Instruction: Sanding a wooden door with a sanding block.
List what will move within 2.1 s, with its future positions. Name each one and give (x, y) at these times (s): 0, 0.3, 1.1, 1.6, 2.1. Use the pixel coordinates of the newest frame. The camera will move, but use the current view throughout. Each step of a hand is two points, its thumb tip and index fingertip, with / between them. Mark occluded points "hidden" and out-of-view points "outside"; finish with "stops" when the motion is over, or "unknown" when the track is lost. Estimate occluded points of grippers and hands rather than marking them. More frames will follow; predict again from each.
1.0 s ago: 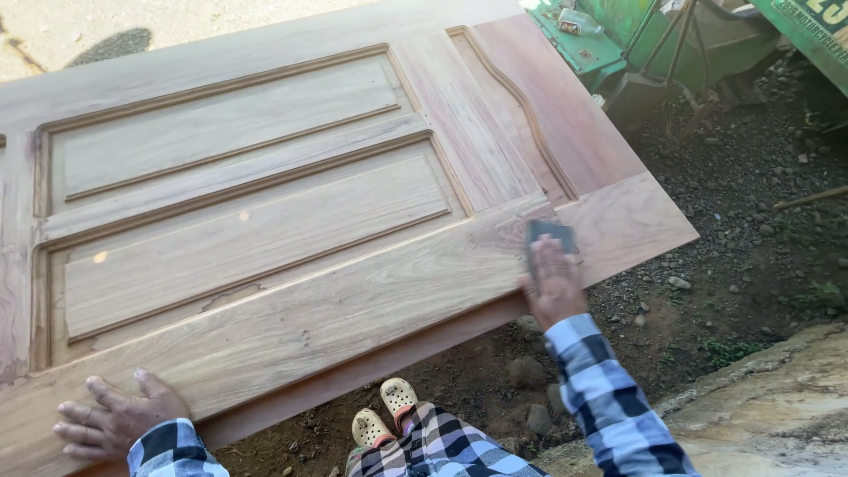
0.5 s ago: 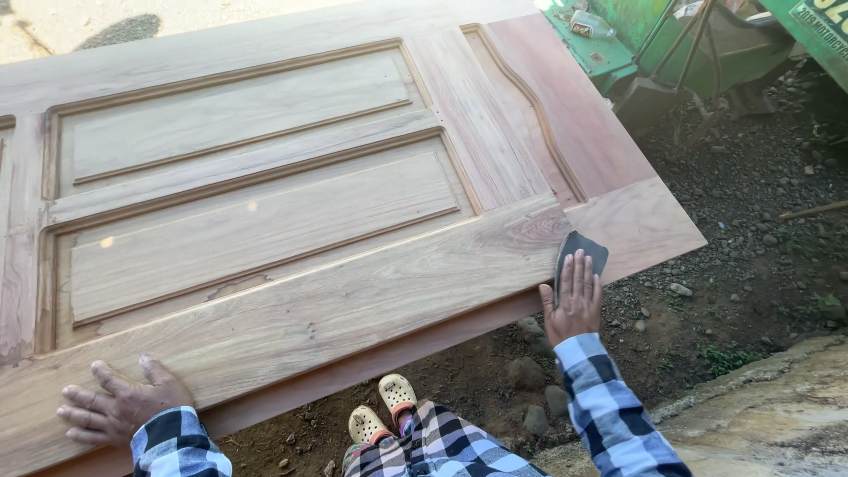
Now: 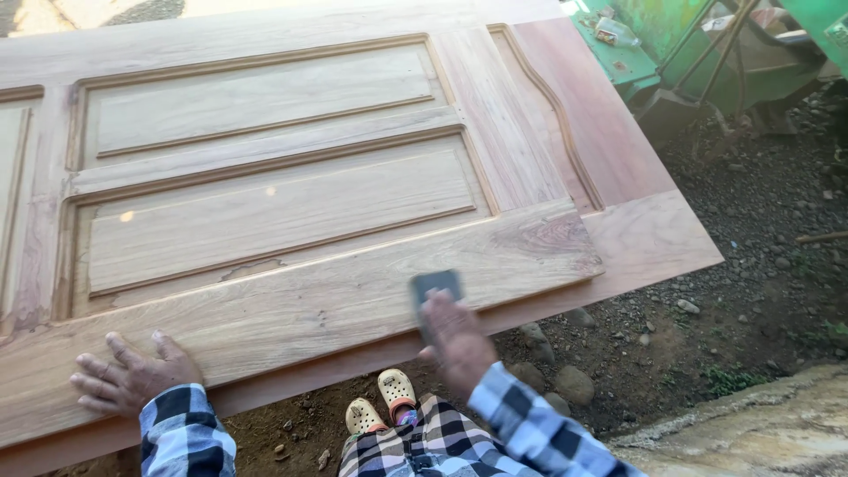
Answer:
dark gray sanding block: (437, 295) (582, 231) (536, 231) (420, 237) (536, 210)
right hand: (421, 350)/(430, 307) (546, 249)/(575, 223) (503, 256)/(529, 223) (389, 278)/(412, 233) (505, 231)/(530, 201)

